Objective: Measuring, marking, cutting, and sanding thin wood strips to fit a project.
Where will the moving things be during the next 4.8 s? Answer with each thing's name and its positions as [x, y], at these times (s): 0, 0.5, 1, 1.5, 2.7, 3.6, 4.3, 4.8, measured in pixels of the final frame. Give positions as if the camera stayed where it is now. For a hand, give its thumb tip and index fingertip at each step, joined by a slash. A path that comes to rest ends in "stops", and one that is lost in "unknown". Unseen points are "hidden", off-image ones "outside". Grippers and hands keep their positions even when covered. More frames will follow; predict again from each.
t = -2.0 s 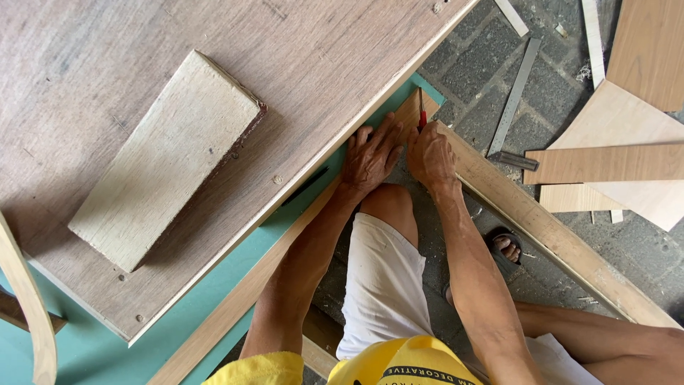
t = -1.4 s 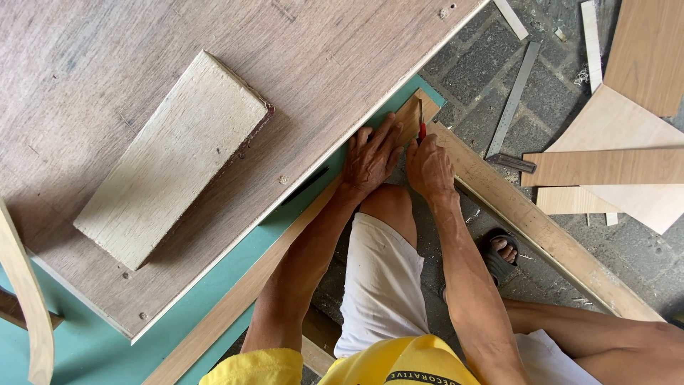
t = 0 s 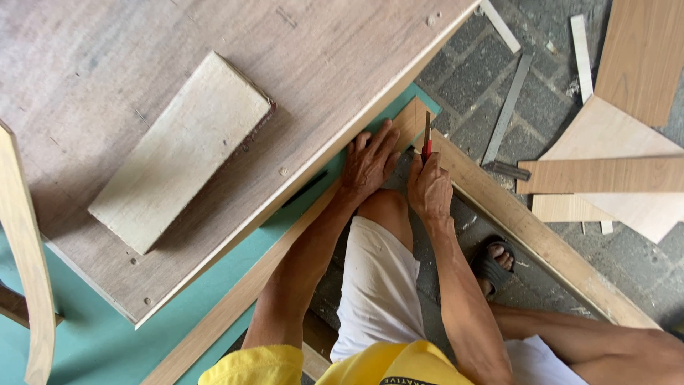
red utility knife: [426, 147] [417, 127] [417, 126] [418, 126] [420, 122] [420, 138] [420, 157] [417, 166]
right hand: [416, 154]/[427, 157] [407, 138]/[424, 138] [406, 135]/[425, 135] [406, 135]/[425, 134] [411, 134]/[431, 129] [413, 148]/[424, 157] [413, 169]/[430, 167] [409, 178]/[424, 178]

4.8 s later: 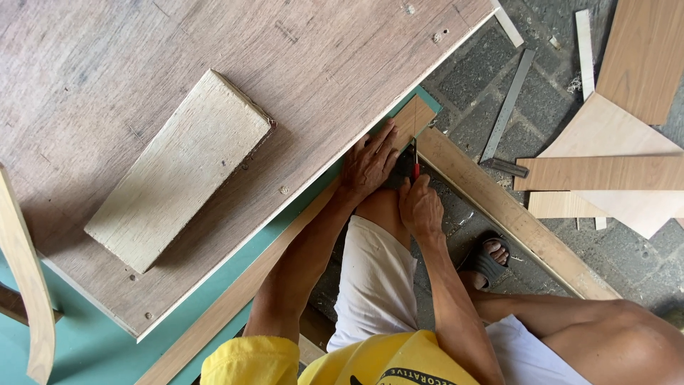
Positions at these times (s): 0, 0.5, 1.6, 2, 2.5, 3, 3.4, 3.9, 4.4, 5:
red utility knife: [416, 169] [419, 125] [420, 129] [420, 149] [418, 162] [465, 200] [499, 194] [505, 201] [552, 234] [541, 231]
long thin wood veneer strip: [261, 267] [262, 264] [263, 270] [262, 270] [259, 273] [255, 283] [274, 316] [283, 331] [277, 362] outside
small triangular veneer offcut: hidden hidden hidden hidden hidden hidden [475, 175] [488, 207] [477, 256] [463, 314]
left hand: [397, 150]/[399, 128] [397, 150]/[398, 129] [396, 154]/[399, 130] [400, 152]/[400, 129] [398, 151]/[398, 128] [402, 158]/[396, 130] [420, 204]/[420, 169] [425, 240]/[434, 213] [430, 262]/[436, 229] [446, 304]/[455, 263]
right hand: [408, 181]/[423, 180] [408, 137]/[420, 143] [411, 138]/[427, 138] [412, 160]/[429, 155] [412, 172]/[424, 176] [448, 205]/[446, 205] [472, 181]/[463, 179] [467, 188]/[472, 210] [510, 225]/[520, 231] [509, 218]/[493, 208]

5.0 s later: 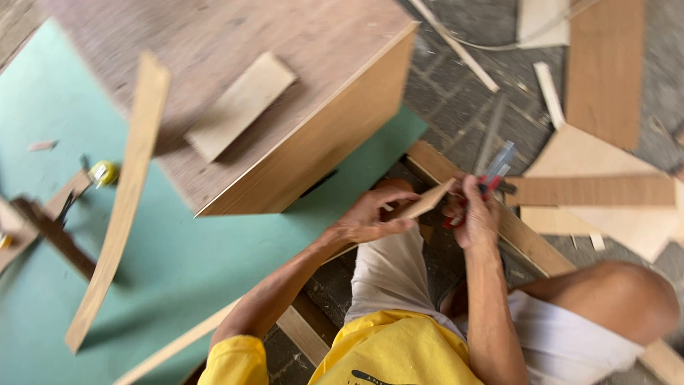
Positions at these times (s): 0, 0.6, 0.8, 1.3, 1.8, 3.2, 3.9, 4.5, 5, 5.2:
red utility knife: [489, 182] [330, 42] [276, 35] [374, 55] stops
long thin wood veneer strip: [267, 287] [269, 325] [263, 325] [266, 307] [327, 293] [329, 294] [320, 287] [316, 292] [309, 292] [316, 295]
wooden sanding block with maroon sandpaper: [242, 106] [242, 106] [242, 106] [295, 125] [491, 209] [514, 215] [492, 244] [502, 232] [499, 251] [519, 224]
left hand: [411, 221]/[418, 193] [421, 275]/[421, 231] [411, 251]/[411, 229] [403, 224]/[396, 222] [460, 217]/[470, 198] [480, 221]/[491, 198] [475, 214]/[487, 192] [478, 212]/[473, 206] [481, 221]/[475, 218] [485, 225]/[481, 220]
right hand: [467, 178]/[459, 177] [337, 57]/[337, 38] [281, 80]/[279, 29] [318, 152]/[302, 96] [502, 203]/[506, 181] [513, 220]/[514, 200] [503, 240]/[503, 219] [511, 227]/[518, 200] [516, 236]/[519, 216] [521, 228]/[527, 205]

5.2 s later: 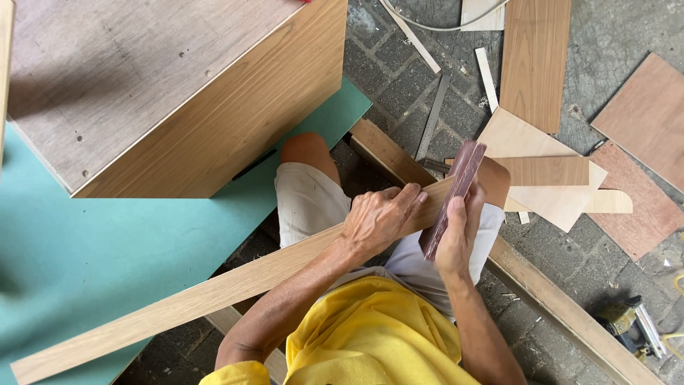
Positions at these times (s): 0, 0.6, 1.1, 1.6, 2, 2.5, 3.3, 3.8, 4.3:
long thin wood veneer strip: [237, 284] [241, 285] [239, 272] [245, 270] [222, 278] [208, 286] [213, 290] [246, 250] [231, 260]
wooden sanding block with maroon sandpaper: [452, 199] [459, 199] [419, 243] [425, 213] [429, 240] [424, 239] [413, 223] [409, 208] [416, 205]
left hand: [419, 201]/[415, 195] [423, 206]/[421, 200] [411, 178]/[402, 181] [411, 179]/[395, 172] [392, 184]/[375, 181] [381, 187]/[382, 185] [364, 210]/[364, 199] [325, 199]/[317, 182] [288, 294]/[293, 275]
right hand: [454, 203]/[460, 180] [464, 201]/[470, 180] [432, 241]/[432, 213] [448, 215]/[419, 202] [446, 235]/[424, 216] [415, 205]/[407, 196] [398, 187]/[400, 188] [386, 176]/[386, 176] [419, 171]/[406, 179]

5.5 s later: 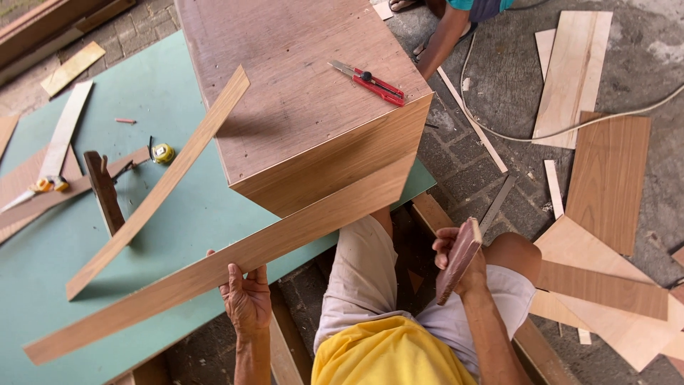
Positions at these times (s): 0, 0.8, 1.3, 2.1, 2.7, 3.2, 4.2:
long thin wood veneer strip: [235, 260] [254, 248] [253, 244] [249, 287] [149, 250] [282, 158] [335, 181]
wooden sanding block with maroon sandpaper: [460, 260] [454, 270] [451, 273] [446, 278] [439, 276] [445, 288] [424, 282]
left hand: [233, 268]/[211, 254] [232, 259]/[227, 247] [219, 258]/[224, 247] [254, 281]/[256, 278] [168, 255]/[142, 245] [292, 165]/[278, 131] [355, 225]/[350, 214]
right hand: [460, 226]/[439, 235] [466, 250]/[457, 252] [462, 256]/[451, 253] [457, 259]/[435, 264] [447, 258]/[427, 259] [451, 266]/[429, 276] [437, 271]/[418, 253]

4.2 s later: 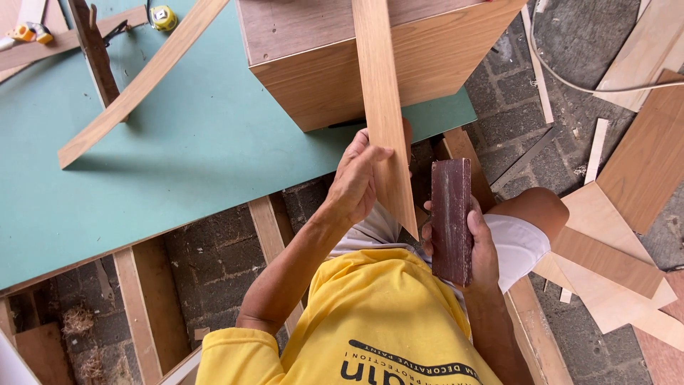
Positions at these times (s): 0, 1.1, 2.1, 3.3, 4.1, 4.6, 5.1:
long thin wood veneer strip: [379, 86] [424, 63] [415, 59] [399, 54] [399, 54] [404, 56] [395, 54]
wooden sanding block with maroon sandpaper: [451, 220] [482, 241] [474, 227] [461, 224] [462, 223] [462, 214] [450, 214]
left hand: [392, 144]/[387, 130] [477, 98]/[447, 101] [469, 86]/[443, 77] [452, 90]/[428, 82] [452, 91]/[425, 83] [448, 88]/[413, 88] [437, 89]/[403, 87]
right hand: [471, 213]/[451, 189] [499, 241]/[507, 200] [490, 223]/[495, 187] [475, 219]/[476, 184] [476, 217]/[478, 181] [499, 200]/[449, 187] [481, 200]/[439, 181]

